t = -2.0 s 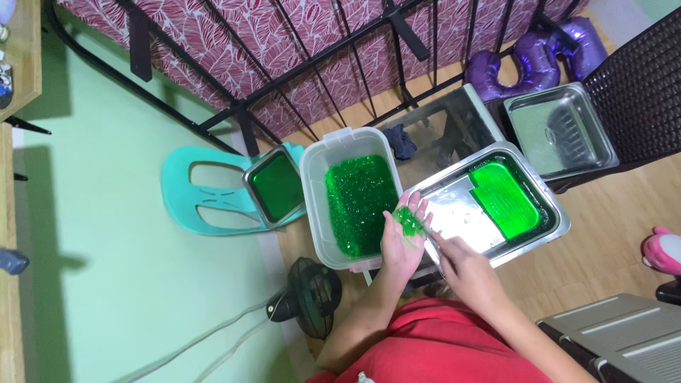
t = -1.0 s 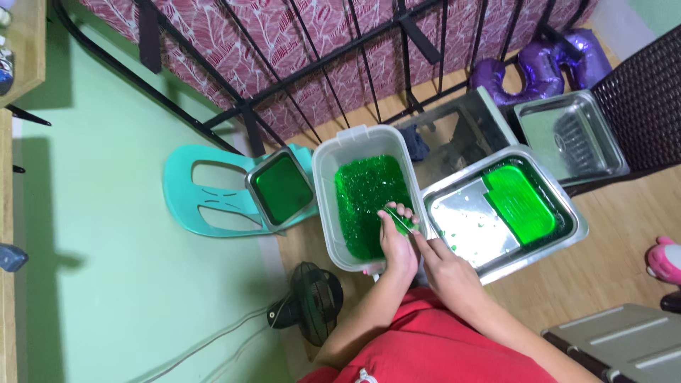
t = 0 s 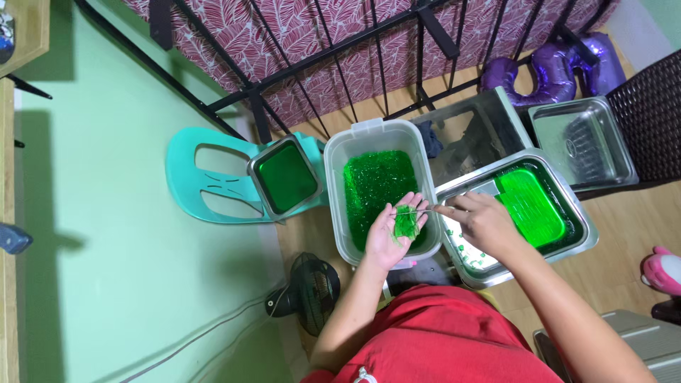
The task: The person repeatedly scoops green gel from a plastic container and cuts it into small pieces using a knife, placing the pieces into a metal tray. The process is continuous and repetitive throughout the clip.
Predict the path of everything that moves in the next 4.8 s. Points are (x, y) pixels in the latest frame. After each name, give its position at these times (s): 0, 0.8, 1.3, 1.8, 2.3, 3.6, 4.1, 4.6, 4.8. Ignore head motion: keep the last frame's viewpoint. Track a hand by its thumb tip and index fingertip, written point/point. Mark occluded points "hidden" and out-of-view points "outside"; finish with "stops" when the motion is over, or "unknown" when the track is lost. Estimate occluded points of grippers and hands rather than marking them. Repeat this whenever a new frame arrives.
small kitchen knife: (431, 211) (418, 217) (420, 223) (423, 230) (493, 221) (544, 255) (517, 259) (528, 254) (515, 244)
handful of green gel: (404, 222) (395, 221) (396, 220) (385, 225) hidden hidden hidden hidden hidden
handful of green gel: hidden hidden hidden hidden hidden hidden (465, 264) (481, 229) (479, 234)
left hand: (389, 204)/(411, 194) (364, 201)/(399, 194) (361, 199)/(398, 193) (374, 205)/(384, 197) (425, 209)/(437, 198) (479, 230)/(474, 232) (485, 252)/(478, 244) (498, 231)/(496, 199) (476, 209)/(481, 196)
right hand: (460, 221)/(433, 207) (446, 231)/(423, 215) (448, 239)/(424, 220) (451, 243)/(427, 226) (509, 236)/(503, 222) (550, 267)/(548, 254) (524, 269)/(521, 257) (526, 273)/(527, 254) (518, 271)/(524, 247)

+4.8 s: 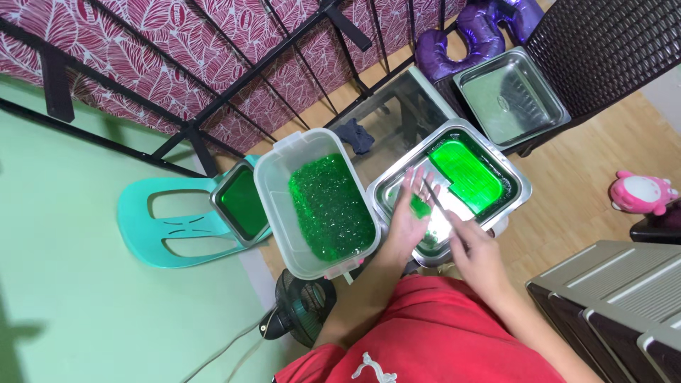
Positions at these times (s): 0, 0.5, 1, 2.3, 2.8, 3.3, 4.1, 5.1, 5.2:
small kitchen knife: (443, 211) (423, 219) (416, 218) (413, 218) (411, 221) (433, 212) (416, 228) (415, 209) (403, 211)
handful of green gel: (419, 206) (405, 207) (403, 207) (400, 208) (400, 208) (398, 214) (401, 217) (393, 219) (384, 221)
left hand: (408, 184)/(413, 169) (382, 186)/(402, 184) (378, 188)/(400, 189) (375, 187)/(396, 188) (374, 188)/(397, 190) (375, 187)/(399, 176) (379, 186)/(405, 182) (400, 229)/(404, 190) (390, 231)/(394, 191)
right hand: (452, 236)/(450, 211) (435, 251)/(427, 219) (429, 249)/(422, 218) (425, 249)/(418, 219) (421, 249)/(413, 219) (442, 232)/(439, 208) (423, 244)/(420, 222) (445, 225)/(424, 207) (436, 227)/(412, 208)

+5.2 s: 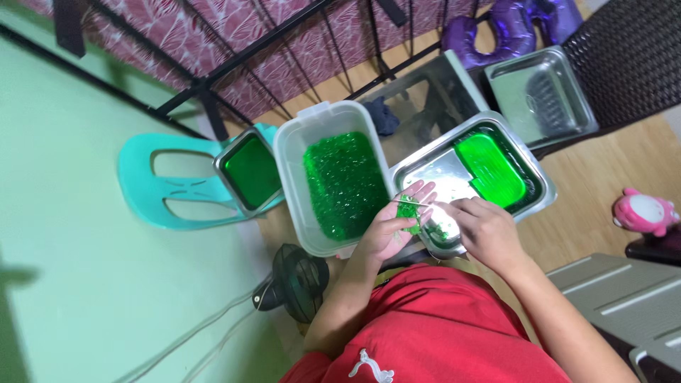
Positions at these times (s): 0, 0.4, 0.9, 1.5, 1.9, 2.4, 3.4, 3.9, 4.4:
small kitchen knife: (431, 205) (388, 205) (374, 200) (379, 208) (382, 213) (380, 216) (371, 224) (363, 227) (365, 224)
handful of green gel: (408, 213) (369, 215) (353, 214) (361, 215) (362, 216) (361, 218) (355, 209) stops
left hand: (414, 223)/(421, 184) (374, 225)/(377, 183) (327, 201)/(358, 187) (348, 195)/(359, 190) (350, 199)/(358, 194) (350, 199)/(360, 192) (334, 200)/(343, 180) (326, 205)/(341, 187) (330, 203)/(339, 186)
right hand: (462, 225)/(442, 203) (411, 221)/(393, 205) (397, 212)/(378, 198) (405, 220)/(380, 206) (406, 224)/(385, 210) (408, 226)/(382, 215) (390, 247)/(375, 221) (382, 252)/(365, 226) (380, 247)/(367, 220)

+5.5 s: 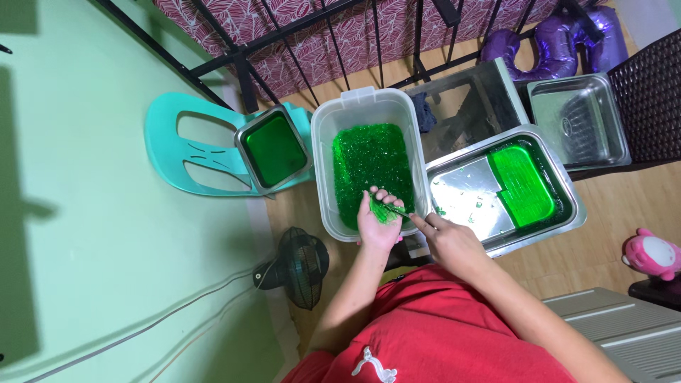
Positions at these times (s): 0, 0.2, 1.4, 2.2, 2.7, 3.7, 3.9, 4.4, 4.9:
small kitchen knife: (409, 216) (412, 211) (599, 243) (575, 244) (498, 234) (504, 238) (492, 241) (471, 235) (462, 234)
handful of green gel: hidden hidden hidden hidden (459, 220) (443, 208) (451, 209) (443, 212) (439, 214)
left hand: (366, 192)/(373, 192) (371, 182)/(383, 178) (498, 217)/(504, 202) (484, 212)/(484, 212) (459, 186)/(465, 195) (458, 206)/(455, 188) (435, 188)/(455, 184) (423, 190)/(443, 198) (415, 191)/(436, 201)
right hand: (433, 241)/(413, 214) (430, 238)/(416, 211) (598, 256)/(602, 241) (571, 259)/(574, 243) (502, 250)/(503, 233) (506, 257)/(509, 237) (495, 260)/(498, 238) (472, 262)/(474, 232) (464, 265)/(468, 233)

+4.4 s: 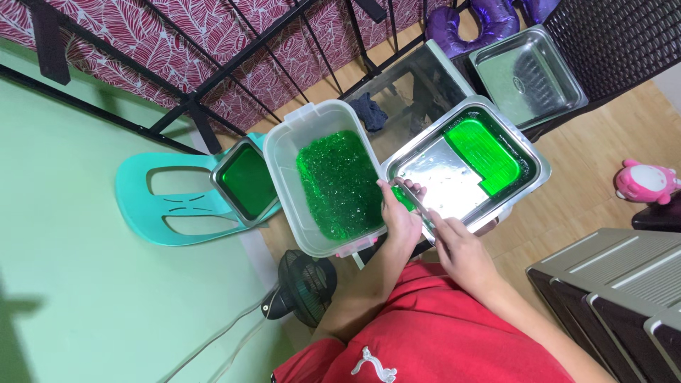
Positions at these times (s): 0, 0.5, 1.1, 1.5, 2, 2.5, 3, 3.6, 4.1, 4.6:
small kitchen knife: (428, 214) (421, 214) (417, 214) (415, 215) (413, 216) (425, 210) (421, 213) (416, 215) (415, 217) (418, 202)
left hand: (378, 182)/(400, 183) (372, 185)/(394, 188) (372, 183)/(397, 186) (372, 183)/(396, 187) (370, 183)/(396, 185) (374, 176)/(394, 172) (373, 172)/(395, 166) (380, 175)/(398, 173) (381, 175)/(401, 175) (371, 173)/(396, 168)
right hand: (437, 239)/(429, 209) (432, 243)/(426, 212) (430, 246)/(424, 213) (422, 254)/(419, 212) (426, 251)/(419, 212) (436, 239)/(428, 208) (430, 231)/(426, 208) (424, 230)/(420, 207) (421, 230)/(417, 213) (432, 233)/(421, 208)

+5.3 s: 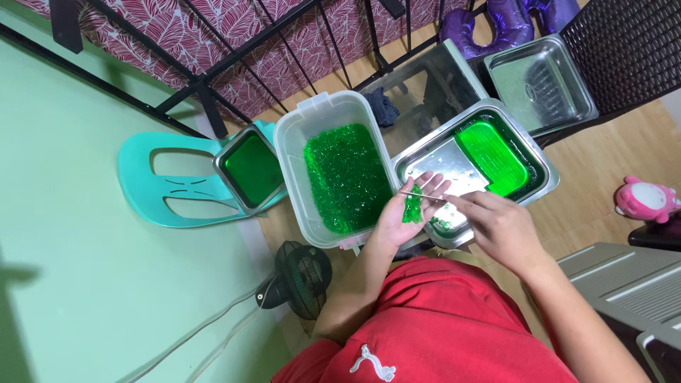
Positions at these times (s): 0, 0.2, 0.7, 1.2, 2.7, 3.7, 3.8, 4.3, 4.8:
small kitchen knife: (439, 199) (437, 195) (416, 192) (407, 197) (377, 216) (460, 198) (487, 187) (538, 205) (525, 195)
handful of green gel: (413, 206) (405, 204) (387, 198) (378, 200) (362, 201) hidden hidden hidden hidden
left hand: (408, 181)/(427, 179) (401, 177)/(424, 165) (380, 177)/(397, 166) (367, 178)/(384, 162) (331, 190)/(348, 166) (358, 177)/(350, 151) (386, 176)/(385, 153) (473, 202)/(481, 194) (477, 212)/(482, 205)
right hand: (470, 218)/(447, 195) (476, 211)/(447, 192) (454, 206)/(425, 188) (437, 203)/(409, 193) (391, 237)/(379, 213) (457, 203)/(455, 189) (491, 199)/(490, 187) (544, 217)/(543, 205) (529, 207)/(528, 195)

